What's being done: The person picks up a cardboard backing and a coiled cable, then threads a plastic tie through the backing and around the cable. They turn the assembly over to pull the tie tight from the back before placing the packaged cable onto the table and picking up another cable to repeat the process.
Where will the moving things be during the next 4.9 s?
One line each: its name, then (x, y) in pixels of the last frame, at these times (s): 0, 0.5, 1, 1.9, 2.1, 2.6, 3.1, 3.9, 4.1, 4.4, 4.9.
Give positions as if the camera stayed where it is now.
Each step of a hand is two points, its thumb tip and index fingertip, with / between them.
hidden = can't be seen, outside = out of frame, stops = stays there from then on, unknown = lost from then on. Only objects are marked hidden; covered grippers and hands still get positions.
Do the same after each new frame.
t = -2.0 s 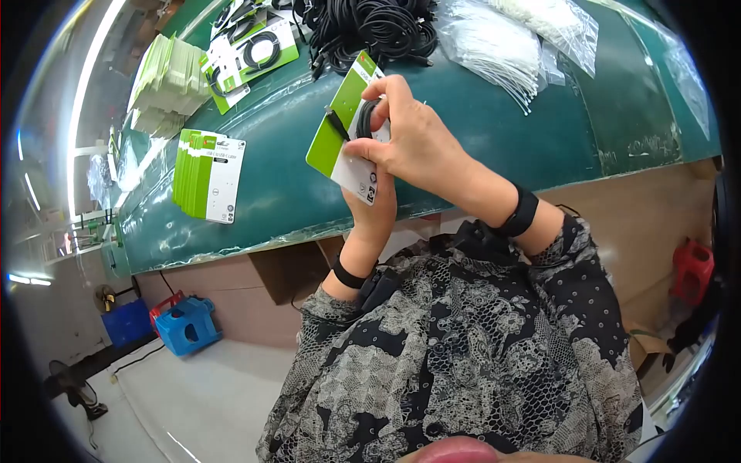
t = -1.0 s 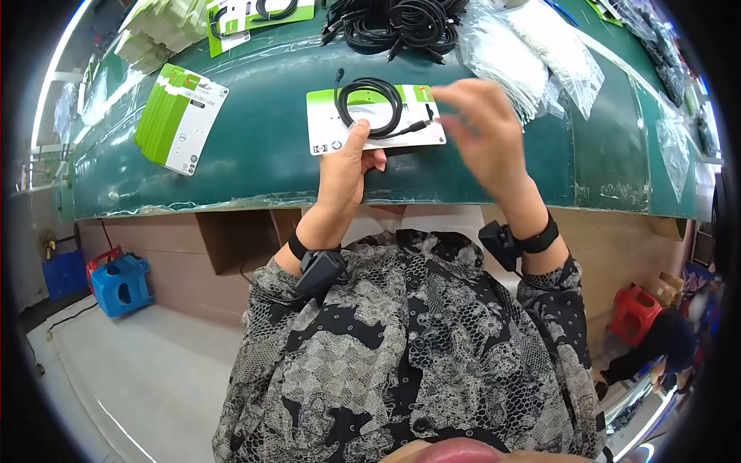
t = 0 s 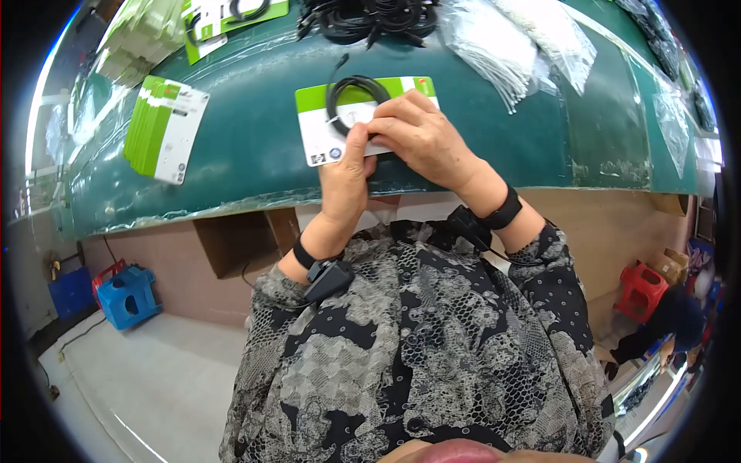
green and white cardboard backing card: (366, 119) (377, 116) (399, 108) (407, 90) (407, 89) (353, 66) (345, 68) (405, 88) (411, 96) (405, 97) (392, 93)
coiled black USB cable: (358, 106) (358, 103) (372, 94) (366, 83) (367, 83) (337, 62) (330, 56) (347, 84) (361, 86) (369, 89) (372, 82)
white plastic zip tie: hidden hidden hidden (414, 129) (411, 131) (393, 121) (375, 120) (381, 143) (382, 147) (383, 152) (394, 148)
left hand: (354, 128)/(359, 121) (355, 120)/(354, 111) (363, 110)/(369, 108) (360, 97)/(373, 104) (360, 97)/(374, 105) (346, 95)/(361, 93) (339, 98)/(353, 91) (355, 100)/(379, 91) (365, 106)/(382, 96) (371, 110)/(377, 97) (372, 105)/(370, 88)
right hand: (376, 144)/(368, 130) (502, 79)/(507, 79) (510, 87)/(514, 88) (428, 138)/(432, 133) (423, 139)/(427, 134) (427, 129)/(428, 127) (408, 137)/(424, 142) (412, 129)/(405, 104) (420, 120)/(419, 96) (431, 117)/(429, 91) (406, 141)/(393, 131)

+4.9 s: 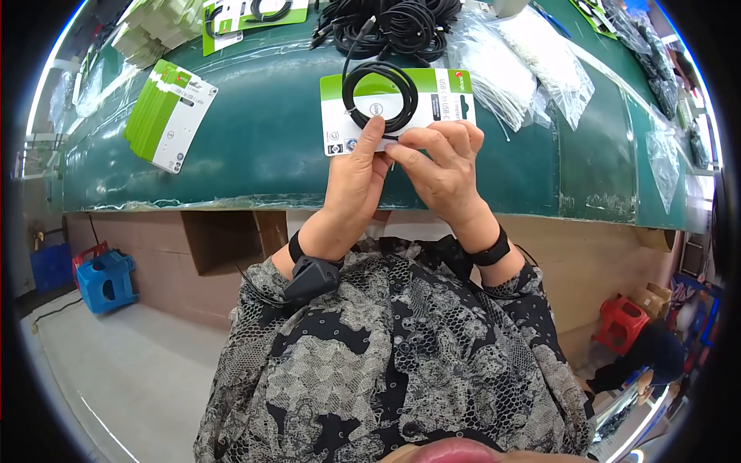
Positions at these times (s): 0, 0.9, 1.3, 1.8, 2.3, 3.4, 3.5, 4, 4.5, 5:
green and white cardboard backing card: (397, 111) (396, 121) (432, 189) (438, 191) (434, 195) (392, 98) (389, 99) (396, 107) stops
coiled black USB cable: (380, 98) (413, 121) (513, 226) (525, 253) hidden (383, 102) (381, 104) (399, 109) stops
white plastic zip tie: (393, 163) hidden hidden hidden hidden (399, 153) (397, 150) (409, 142) (404, 150) (401, 149)
left hand: (377, 120)/(376, 104) (393, 149)/(384, 126) (410, 201)/(414, 178) (410, 193)/(424, 183) (408, 195)/(419, 185) (379, 123)/(371, 97) (379, 124)/(371, 101) (385, 135)/(377, 112) (382, 130)/(376, 113) (379, 130)/(376, 114)
right hand: (404, 159)/(394, 147) (413, 155)/(413, 149) (421, 203)/(414, 179) (435, 226)/(416, 191) (444, 239)/(432, 214) (414, 154)/(423, 148) (411, 144)/(422, 138) (416, 121)/(422, 120) (412, 125)/(413, 123) (415, 129)/(418, 123)

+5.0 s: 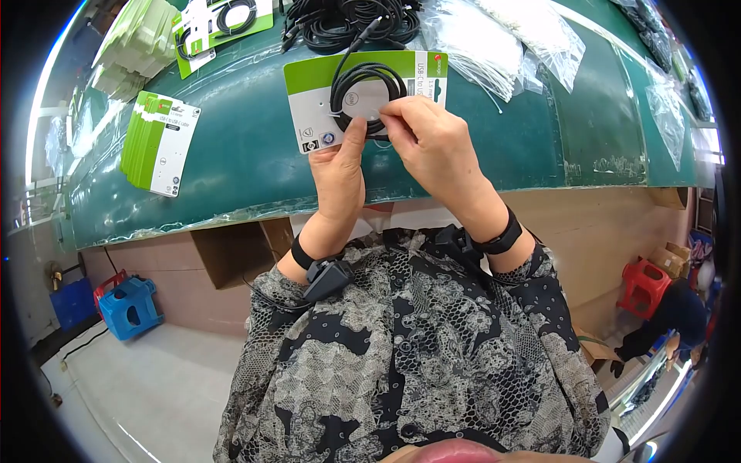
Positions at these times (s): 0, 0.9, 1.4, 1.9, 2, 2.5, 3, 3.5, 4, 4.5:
green and white cardboard backing card: (366, 101) (371, 101) (369, 102) (376, 103) (374, 102) (367, 105) (363, 105) (360, 103) (382, 118) (389, 116)
coiled black USB cable: (368, 100) (374, 101) (377, 103) (377, 101) (372, 101) (370, 104) (369, 104) (348, 102) (358, 112) (363, 108)
white plastic zip tie: (380, 140) (380, 140) (379, 140) (383, 141) (379, 139) (376, 143) (373, 142) (365, 137) (372, 153) (370, 153)
left hand: (356, 123)/(350, 108) (366, 126)/(359, 110) (367, 125)/(357, 108) (369, 126)/(365, 115) (369, 129)/(366, 116) (366, 128)/(360, 115) (361, 127)/(355, 111) (346, 127)/(348, 114) (349, 138)/(356, 123) (350, 133)/(359, 118)
right hand: (391, 117)/(393, 110) (393, 126)/(393, 120) (391, 126)/(393, 121) (391, 127)/(393, 122) (391, 129)/(390, 123) (390, 123)/(378, 104) (386, 126)/(373, 110) (412, 108)/(401, 80) (389, 143)/(381, 110) (390, 149)/(382, 118)

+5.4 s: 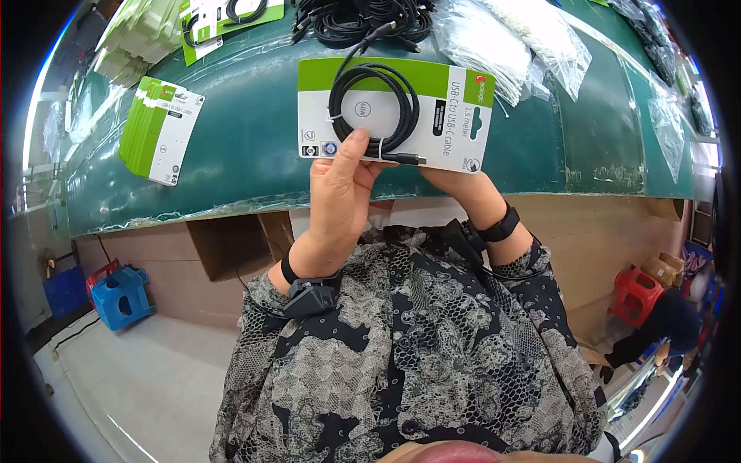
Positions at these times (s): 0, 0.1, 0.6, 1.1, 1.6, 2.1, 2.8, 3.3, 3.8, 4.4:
green and white cardboard backing card: (395, 113) (392, 112) (406, 111) (383, 89) (401, 160) (383, 117) (393, 130) (397, 129) (395, 139) (397, 137)
coiled black USB cable: (374, 108) (373, 108) (382, 108) (374, 94) (404, 170) (401, 127) (410, 128) (414, 131) (410, 138) (415, 134)
white plastic zip tie: (380, 148) (380, 146) (391, 145) (397, 120) (434, 160) (408, 104) (409, 103) (409, 108) stops
left hand: (354, 134)/(365, 118) (356, 135)/(367, 118) (363, 135)/(382, 122) (319, 134)/(356, 108) (375, 139)/(389, 151) (372, 133)/(381, 128) (391, 140)/(386, 124) (389, 141)/(384, 120) (391, 145)/(384, 128) (396, 140)/(391, 129)
right hand: (400, 143)/(388, 119) (399, 138)/(390, 114) (400, 137)/(405, 104) (454, 90)/(423, 93) (411, 106)/(408, 111) (390, 159)/(393, 130) (414, 164)/(416, 129) (418, 161)/(429, 96) (414, 163)/(418, 103) (425, 165)/(424, 146)

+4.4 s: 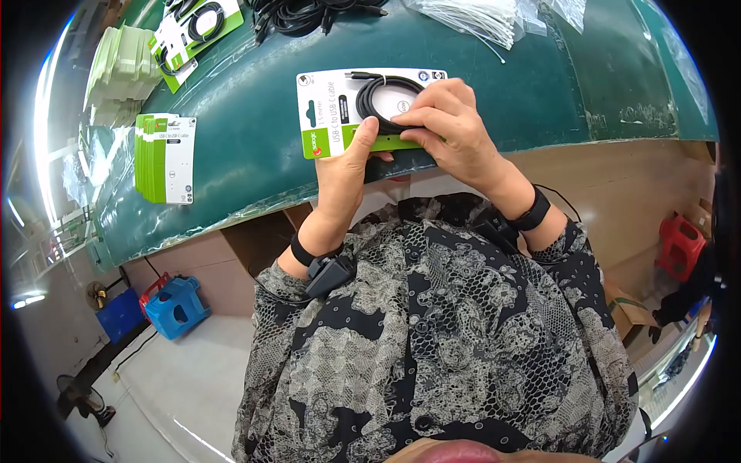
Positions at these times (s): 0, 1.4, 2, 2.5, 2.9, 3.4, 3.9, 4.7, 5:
green and white cardboard backing card: (373, 113) (353, 61) (363, 45) (361, 44) (351, 44) (340, 43) (350, 27) (364, 31) (351, 36)
coiled black USB cable: (391, 105) (361, 51) (366, 35) (361, 34) (350, 34) (337, 34) (344, 17) (364, 23) (355, 26)
white plastic zip tie: (384, 81) (338, 32) (345, 17) (341, 17) (330, 19) (315, 22) (322, 4) (335, 6) (325, 8)
white plastic zip tie: hidden hidden hidden hidden (439, 42) (448, 10) (382, 57) (376, 77) (374, 83)
left hand: (371, 118)/(366, 106) (335, 75)/(332, 59) (336, 56)/(339, 45) (334, 56)/(339, 47) unknown
right hand: (412, 137)/(403, 117) (487, 24)/(493, 21) (481, 14)/(488, 15) (473, 11)/(477, 12) (452, 36)/(452, 33) (475, 11)/(475, 7) (401, 60)/(401, 56) (400, 56)/(403, 28) (403, 58)/(410, 31)

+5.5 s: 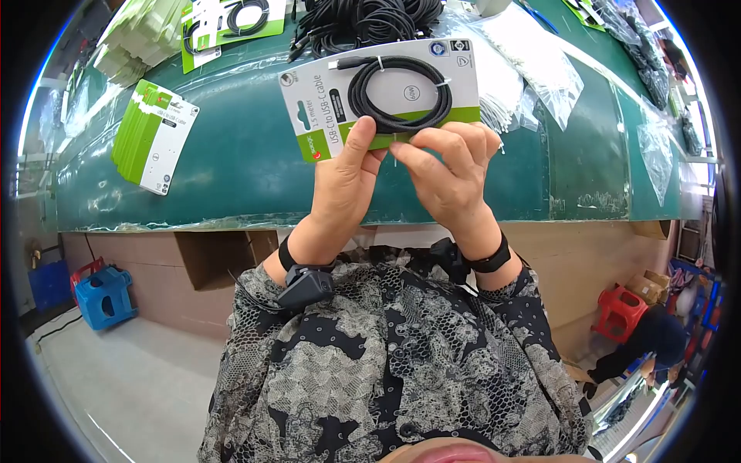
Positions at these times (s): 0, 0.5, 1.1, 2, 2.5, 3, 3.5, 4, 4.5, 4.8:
green and white cardboard backing card: (382, 100) (369, 93) (372, 108) (428, 208) (439, 240) (441, 250) (439, 249) (438, 252) (369, 116) (365, 104)
coiled black USB cable: (399, 94) (399, 89) (398, 104) hidden hidden hidden hidden hidden (401, 112) (389, 103)
white plastic zip tie: (380, 64) (381, 59) (390, 77) (436, 139) (478, 190) (476, 186) (468, 189) (465, 190) (408, 82) (384, 66)
white plastic zip tie: (395, 152) (394, 133) hidden hidden hidden hidden hidden hidden (405, 173) (402, 164)
left hand: (366, 122)/(358, 92) (376, 130)/(352, 93) (379, 140)/(361, 114) (406, 199)/(408, 175) (416, 232)/(437, 210) (414, 239)/(440, 219) (402, 227)/(433, 219) (405, 233)/(428, 223) (376, 143)/(355, 116) (362, 129)/(344, 98)
right hand: (415, 155)/(401, 148) (407, 149)/(401, 144) (396, 167)/(390, 158) (398, 191)/(388, 168) (432, 242)/(426, 214) (423, 243)/(416, 215) (426, 258)/(417, 258) (436, 285)/(439, 280) (432, 154)/(441, 126) (424, 131)/(431, 114)

